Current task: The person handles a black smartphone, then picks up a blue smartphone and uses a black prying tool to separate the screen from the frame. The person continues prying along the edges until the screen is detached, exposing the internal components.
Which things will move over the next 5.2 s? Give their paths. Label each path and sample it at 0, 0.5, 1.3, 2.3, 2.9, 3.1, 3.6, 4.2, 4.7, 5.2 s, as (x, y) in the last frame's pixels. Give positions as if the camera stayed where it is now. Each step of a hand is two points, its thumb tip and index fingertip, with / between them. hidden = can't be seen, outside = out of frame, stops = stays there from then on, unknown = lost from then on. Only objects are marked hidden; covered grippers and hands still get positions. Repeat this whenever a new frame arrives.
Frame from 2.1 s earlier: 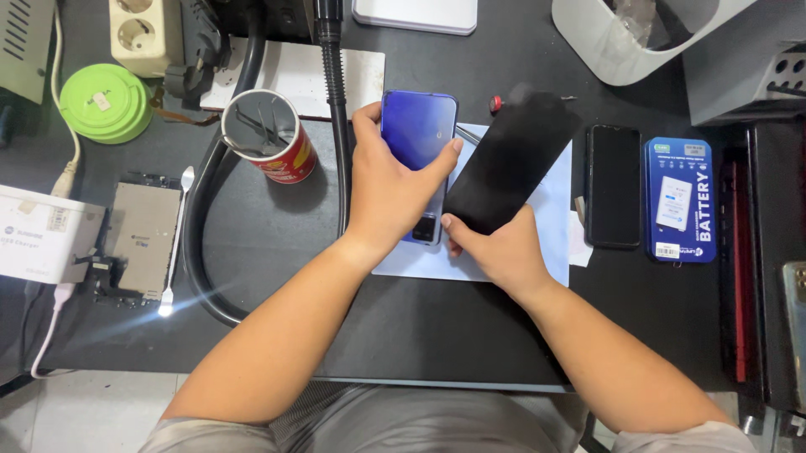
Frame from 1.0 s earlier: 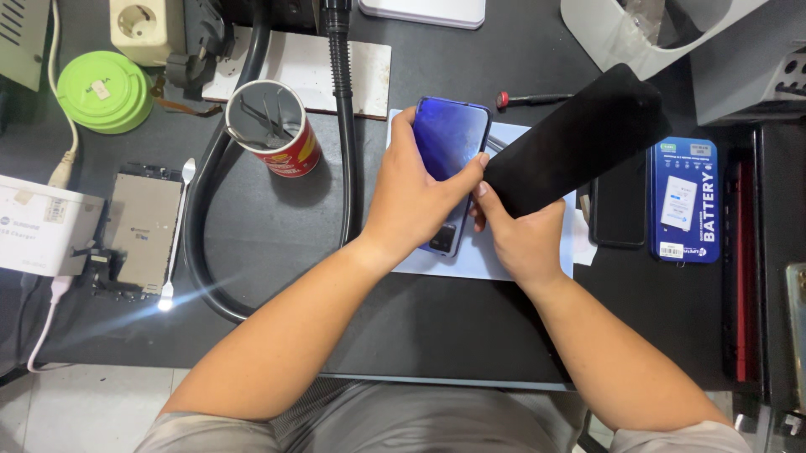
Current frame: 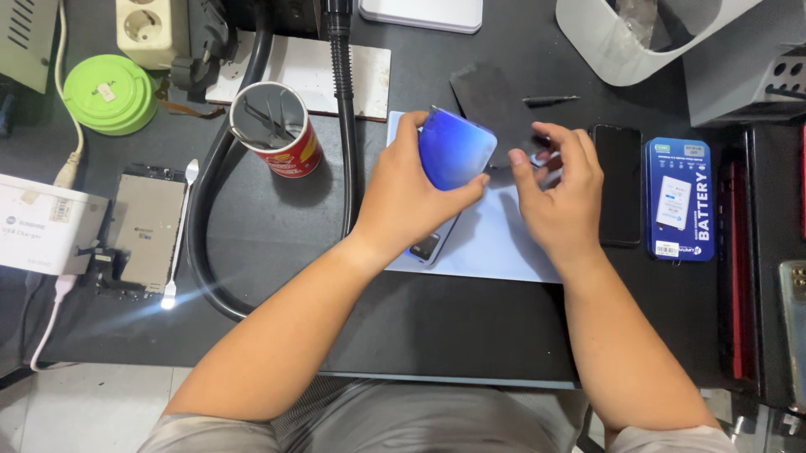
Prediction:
blue smartphone: (448, 174) (464, 195) (463, 192) (481, 136) (417, 156) (419, 161) (417, 161) (424, 168) stops
thin black plastic prying sheet: (495, 116) (486, 120) (567, 105) (612, 138) (558, 152) (566, 147) (571, 141) (571, 141) (576, 125) (583, 118)
left hand: (483, 181)/(432, 116) (483, 225)/(479, 147) (484, 218)/(477, 144) (489, 169)/(407, 72) (431, 141)/(422, 112) (438, 149)/(427, 121) (427, 147)/(422, 119) (444, 162)/(432, 128) stops
right hand: (511, 157)/(534, 129) (520, 160)/(536, 125) (515, 177)/(529, 146) (551, 154)/(547, 137) (505, 175)/(499, 174) (510, 174)/(505, 176) (512, 176)/(510, 174) (522, 177)/(515, 164) (519, 177)/(513, 161) (525, 176)/(522, 154)

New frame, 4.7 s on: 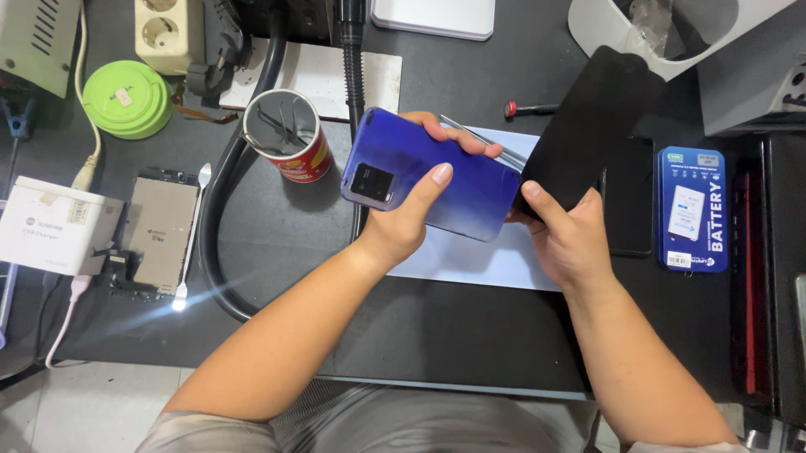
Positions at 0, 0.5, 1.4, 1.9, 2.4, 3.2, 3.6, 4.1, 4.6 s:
blue smartphone: (431, 175) (433, 176) (425, 157) (413, 165) (438, 184) (453, 196) (466, 214) (440, 181) (447, 179)
thin black plastic prying sheet: (587, 133) (594, 126) (570, 132) (549, 145) (554, 145) (560, 139) (576, 134) (518, 139) (500, 139)
left hand: (449, 168)/(445, 137) (451, 170)/(446, 137) (325, 132)/(368, 73) (308, 123)/(379, 74) (353, 127)/(428, 95) (383, 122)/(455, 109) (418, 131)/(484, 131) (379, 127)/(451, 117) (402, 119)/(432, 90)
right hand: (529, 185)/(523, 169) (535, 184)/(532, 162) (523, 183)/(510, 180) (503, 202)/(496, 207) (503, 207)/(499, 205) (503, 201)/(496, 200) (509, 190)/(506, 189) (513, 180)/(538, 151) (458, 250)/(476, 173)

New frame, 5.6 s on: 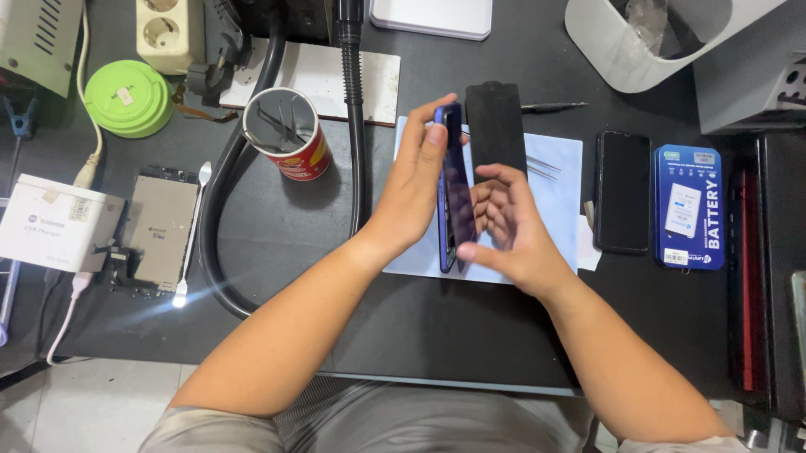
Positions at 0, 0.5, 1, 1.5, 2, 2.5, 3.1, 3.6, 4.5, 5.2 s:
blue smartphone: (455, 187) (468, 193) (453, 180) (449, 186) (451, 187) (454, 193) (467, 212) (469, 215) (469, 218) (447, 189)
thin black plastic prying sheet: (495, 137) (495, 137) (495, 137) (495, 137) (495, 137) (495, 137) (495, 137) (495, 137) (495, 137) (520, 126)
left hand: (437, 126)/(455, 99) (438, 133)/(476, 107) (405, 120)/(448, 124) (492, 190)/(426, 114) (490, 194)/(434, 120) (484, 198)/(437, 118) (497, 231)/(460, 135) (497, 238)/(470, 145) (498, 238)/(467, 149) (478, 192)/(422, 117)
right hand: (463, 247)/(477, 169) (496, 195)/(512, 156) (501, 194)/(518, 156) (490, 211)/(514, 187) (488, 213)/(512, 189) (484, 216)/(492, 171) (502, 213)/(516, 144) (506, 210)/(511, 157) (513, 203)/(514, 159) (521, 165)/(547, 134)

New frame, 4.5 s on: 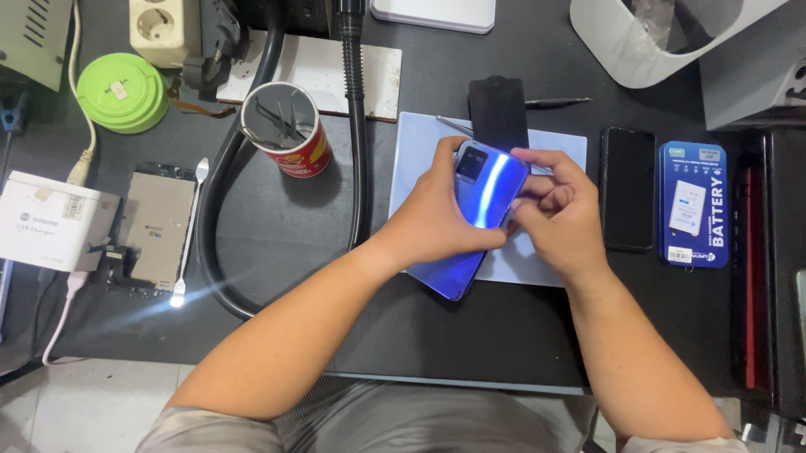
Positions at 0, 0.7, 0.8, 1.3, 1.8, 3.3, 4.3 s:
blue smartphone: (471, 215) (449, 186) (449, 187) (455, 192) (454, 191) (464, 210) (463, 207)
thin black plastic prying sheet: (499, 126) (526, 122) (525, 121) (567, 148) (573, 153) (605, 125) (569, 149)
left hand: (501, 236)/(470, 145) (481, 189)/(424, 113) (480, 190)/(425, 111) (504, 201)/(435, 115) (496, 199)/(431, 118) (494, 223)/(454, 137) (500, 215)/(445, 130)
right hand: (516, 201)/(517, 156) (524, 161)/(551, 130) (539, 153)/(551, 138) (503, 183)/(518, 169) (505, 183)/(518, 174) (512, 169)/(529, 162) (506, 190)/(514, 178)

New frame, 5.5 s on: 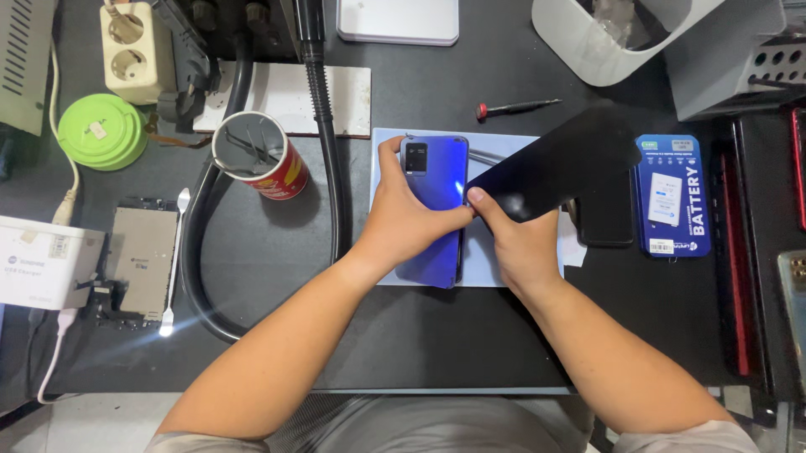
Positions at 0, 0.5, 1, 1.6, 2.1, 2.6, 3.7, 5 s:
left hand: (469, 211)/(404, 138) (470, 212)/(406, 138) (467, 212)/(406, 139) (472, 215)/(410, 142) (465, 214)/(409, 142) (467, 211)/(407, 138) (470, 215)/(410, 134) (461, 209)/(432, 149)
right hand: (473, 195)/(496, 179) (470, 193)/(493, 178) (471, 193)/(491, 176) (469, 193)/(483, 186) (468, 194)/(478, 190) (467, 196)/(484, 189) (472, 193)/(482, 194) (473, 188)/(478, 193)

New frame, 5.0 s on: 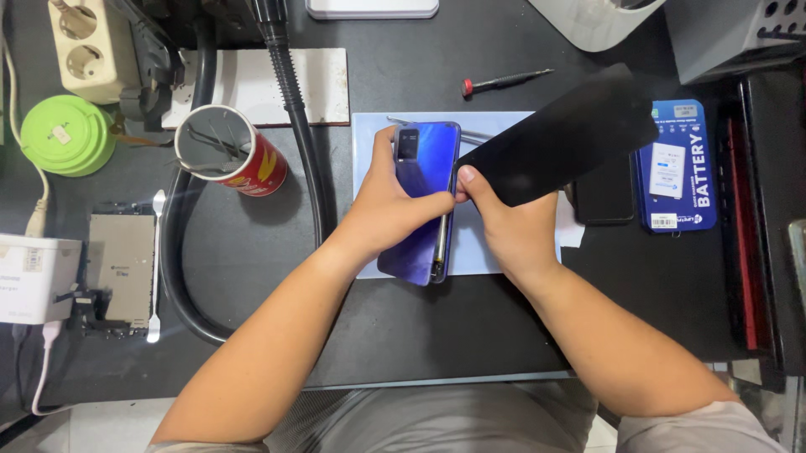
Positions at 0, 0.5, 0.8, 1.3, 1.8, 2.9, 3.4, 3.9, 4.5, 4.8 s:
thin black plastic prying sheet: (560, 138) (549, 129) (550, 133) (551, 137) (551, 132) (542, 121) (519, 128) (556, 113) (502, 113) (495, 116)
left hand: (450, 194)/(417, 131) (461, 202)/(409, 127) (463, 205)/(403, 127) (461, 204)/(400, 124) (453, 196)/(409, 128) (450, 198)/(412, 123) (445, 195)/(402, 122) (440, 194)/(404, 124) (445, 196)/(404, 120) (453, 207)/(411, 121)
right hand: (461, 171)/(466, 177) (457, 178)/(470, 175) (455, 179)/(467, 181) (454, 183)/(469, 177) (454, 183)/(464, 183) (471, 173)/(474, 177) (473, 188)/(479, 180) (499, 152)/(492, 149) (482, 158)/(528, 101) (483, 161)/(515, 95)

